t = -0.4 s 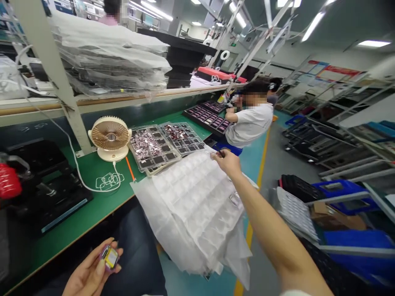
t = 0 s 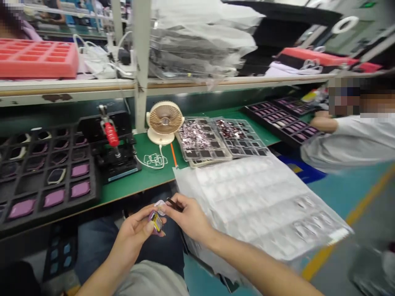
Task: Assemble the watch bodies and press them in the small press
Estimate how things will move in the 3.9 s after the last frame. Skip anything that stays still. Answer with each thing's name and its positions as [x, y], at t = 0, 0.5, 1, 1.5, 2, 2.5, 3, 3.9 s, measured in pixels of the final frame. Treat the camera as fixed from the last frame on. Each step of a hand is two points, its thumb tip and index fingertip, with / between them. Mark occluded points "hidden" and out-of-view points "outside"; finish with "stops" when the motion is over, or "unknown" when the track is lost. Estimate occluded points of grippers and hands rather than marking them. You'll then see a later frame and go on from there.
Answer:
black tweezers: [175, 205] [162, 215] [153, 234] [145, 241] [145, 237] [146, 213] [142, 144] hidden
purple watch body: [156, 221] [132, 222] [134, 221] [133, 218] [134, 225] [132, 221] [126, 180] [125, 190]
purple watch back cover: [160, 206] [142, 215] [137, 221] [134, 217] [134, 223] [132, 221] [126, 179] [125, 189]
left hand: [154, 221]/[158, 207] [129, 229]/[132, 210] [134, 233]/[133, 210] [130, 224]/[133, 206] [130, 226]/[129, 217] [127, 221]/[133, 214] [124, 183]/[129, 178] [122, 197]/[127, 186]
right hand: [159, 207]/[166, 212] [142, 226]/[145, 214] [142, 230]/[135, 221] [147, 226]/[135, 221] [139, 230]/[143, 232] [133, 208]/[144, 226] [127, 149]/[123, 137] [121, 164]/[116, 158]

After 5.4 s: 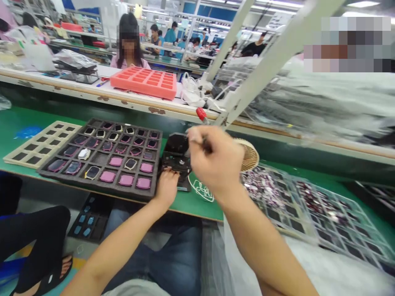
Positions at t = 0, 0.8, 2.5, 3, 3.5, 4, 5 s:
black tweezers: [202, 142] [218, 117] hidden hidden [233, 218] [227, 254] [242, 263]
purple watch body: [73, 167] [73, 167] hidden hidden [107, 183] [181, 227] [181, 225]
red-handled press lever: [201, 114] [222, 108] [201, 155] stops
left hand: [182, 181]/[181, 173] [180, 183]/[180, 172] [78, 171]/[76, 170] [80, 166]/[82, 164] [107, 183]/[111, 175] [187, 228]/[181, 217] [180, 218]/[182, 214]
right hand: [193, 134]/[187, 139] [216, 116]/[223, 88] unknown

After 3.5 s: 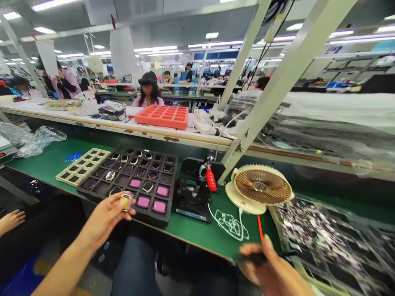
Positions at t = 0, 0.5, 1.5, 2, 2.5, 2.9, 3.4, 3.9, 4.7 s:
black tweezers: [254, 258] [242, 295] outside [259, 228] [265, 246] [282, 255] outside [308, 255] [309, 250]
purple watch body: [126, 201] [192, 257] [193, 256] [194, 269] [191, 271] [192, 274] [187, 280] [191, 291] [193, 288]
left hand: [127, 200]/[130, 194] [198, 258]/[194, 248] [192, 247]/[195, 244] [193, 257]/[199, 253] [189, 259]/[195, 252] [191, 263]/[196, 258] [189, 275]/[188, 258] [193, 282]/[195, 273] [194, 280]/[196, 270]
right hand: [261, 238]/[238, 250] [206, 269]/[202, 261] [224, 280]/[220, 270] [242, 222]/[238, 221] [250, 241]/[245, 240] [262, 245]/[257, 243] [377, 276]/[358, 262] [297, 249]/[312, 263] [305, 253]/[311, 260]

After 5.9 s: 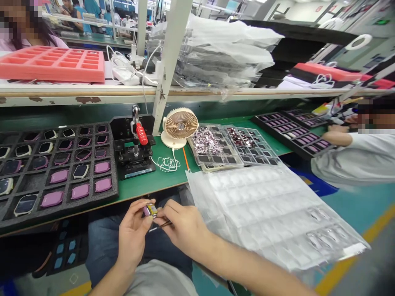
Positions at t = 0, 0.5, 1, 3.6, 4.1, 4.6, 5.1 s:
black tweezers: [162, 225] [166, 244] hidden [342, 244] [197, 231] [189, 234] [178, 237]
purple watch body: [151, 210] [150, 223] [142, 234] hidden hidden [163, 228] [155, 219]
purple watch back cover: hidden hidden hidden hidden [185, 227] [169, 220] [158, 218]
left hand: [150, 216]/[145, 204] [145, 225]/[145, 212] [141, 232]/[142, 222] unknown
right hand: [159, 217]/[159, 217] [154, 236]/[153, 217] [178, 194]/[181, 193] [330, 242]/[339, 249] [186, 226]/[186, 225] [172, 225]/[170, 222] [162, 231]/[159, 220]

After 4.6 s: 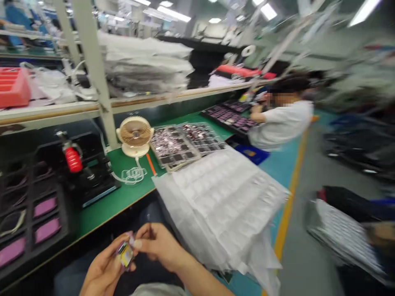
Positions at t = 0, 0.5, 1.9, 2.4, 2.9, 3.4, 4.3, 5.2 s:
black tweezers: [155, 248] [139, 260] [130, 225] [134, 195] [90, 153] [104, 176] [121, 203] [1, 141]
purple watch body: hidden hidden hidden hidden hidden [93, 184] [112, 195] outside
purple watch body: [126, 255] [113, 249] [115, 236] [106, 221] [102, 197] [97, 221] hidden hidden
red-handled press lever: [73, 160] [73, 160] [73, 160] [73, 160] [73, 160] [73, 160] [73, 160] [28, 113]
purple watch back cover: hidden hidden hidden hidden hidden [93, 183] [111, 195] outside
purple watch back cover: [132, 243] [116, 247] [116, 235] [106, 220] [102, 196] [96, 220] hidden hidden
right hand: [133, 247]/[136, 243] [122, 260]/[116, 250] [117, 225]/[126, 240] [118, 192]/[116, 199] [80, 151]/[64, 138] [95, 187]/[89, 182] [109, 203]/[106, 192] outside

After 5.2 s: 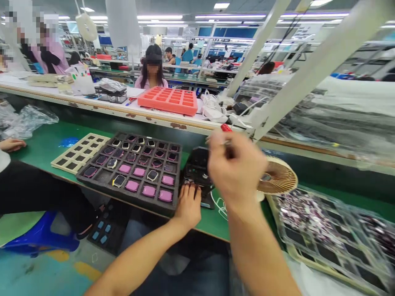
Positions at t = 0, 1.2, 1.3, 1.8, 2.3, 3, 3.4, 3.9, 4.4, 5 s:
black tweezers: [226, 146] [244, 243] [245, 247] [246, 251] [234, 253] [220, 280] [220, 281] outside [234, 295] [251, 229]
purple watch body: [90, 171] [92, 169] [93, 168] [83, 168] [140, 214] [184, 242] [184, 243] [185, 244] [187, 239] [187, 242]
red-handled press lever: [226, 129] [226, 172] stops
left hand: [200, 201]/[202, 189] [94, 172]/[94, 167] [95, 171]/[94, 167] [83, 165]/[87, 162] [142, 210]/[145, 204] [193, 242]/[185, 231] [192, 243]/[185, 232] [193, 245]/[186, 227] [186, 235]/[186, 227] [189, 240]/[186, 229]

